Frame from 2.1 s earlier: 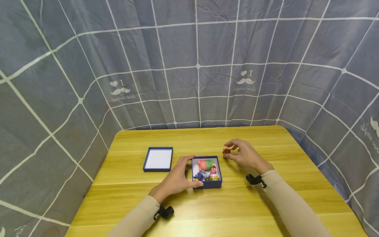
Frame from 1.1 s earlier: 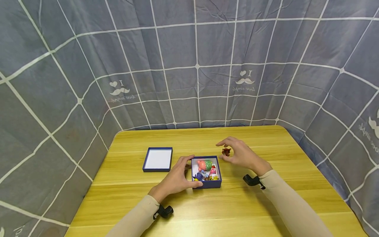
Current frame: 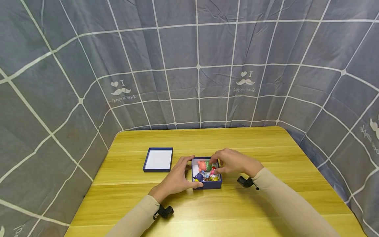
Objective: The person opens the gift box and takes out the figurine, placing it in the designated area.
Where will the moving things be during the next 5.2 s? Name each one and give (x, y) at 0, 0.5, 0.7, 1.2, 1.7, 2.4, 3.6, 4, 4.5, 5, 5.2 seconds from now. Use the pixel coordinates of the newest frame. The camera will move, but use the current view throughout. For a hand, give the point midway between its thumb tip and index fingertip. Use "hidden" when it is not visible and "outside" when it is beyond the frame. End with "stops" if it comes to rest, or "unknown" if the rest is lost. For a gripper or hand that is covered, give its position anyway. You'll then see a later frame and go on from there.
red and white figurine: (214, 174) (214, 174) (213, 175) (214, 175) (214, 174) (213, 172) (211, 165) (211, 164) stops
right hand: (210, 170) (210, 172) (210, 172) (210, 171) (211, 172) (211, 169) (210, 162) stops

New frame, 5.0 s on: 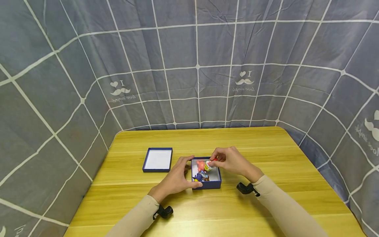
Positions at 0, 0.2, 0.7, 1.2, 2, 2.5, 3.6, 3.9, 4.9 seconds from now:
red and white figurine: (210, 163) (209, 162) (213, 160) (219, 155) (232, 148) (242, 144) (242, 151) (241, 152) (238, 154)
right hand: (208, 165) (207, 163) (211, 159) (217, 153) (231, 146) (240, 143) (238, 151) stops

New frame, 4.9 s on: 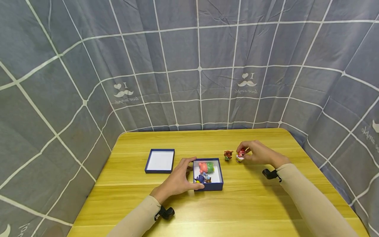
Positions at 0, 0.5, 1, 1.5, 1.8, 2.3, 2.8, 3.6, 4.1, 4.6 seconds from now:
right hand: (239, 155) (238, 154) (238, 152) (234, 150) (228, 152) (214, 162) (207, 168) (203, 169) (202, 171) (202, 174)

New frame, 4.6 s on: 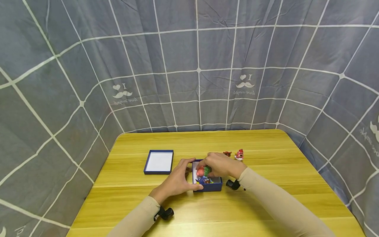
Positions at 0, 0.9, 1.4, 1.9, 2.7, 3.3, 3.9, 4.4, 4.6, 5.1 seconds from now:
pink and green figurine: (203, 172) (203, 171) (204, 171) (203, 170) (204, 168) (203, 166) (205, 162) (213, 160) (216, 159) (219, 159)
right hand: (201, 174) (201, 173) (200, 172) (200, 172) (200, 169) (200, 167) (201, 164) (206, 160) (209, 160) (214, 158)

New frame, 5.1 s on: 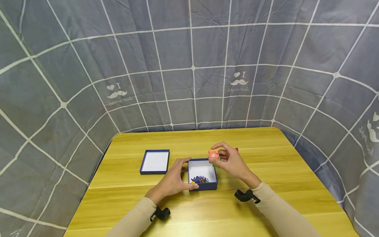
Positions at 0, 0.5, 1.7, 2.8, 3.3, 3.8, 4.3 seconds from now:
pink and green figurine: (214, 157) (222, 155) (246, 143) (248, 143) (248, 146) (247, 148) (246, 150)
right hand: (209, 155) (216, 154) (241, 142) (245, 142) (245, 145) (244, 147) (243, 148)

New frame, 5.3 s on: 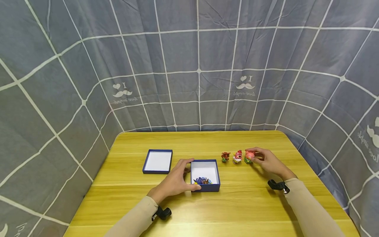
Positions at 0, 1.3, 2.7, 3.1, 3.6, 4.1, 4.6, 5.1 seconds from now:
right hand: (246, 155) (247, 154) (241, 148) (233, 153) (220, 160) (207, 172) (202, 180) (202, 184)

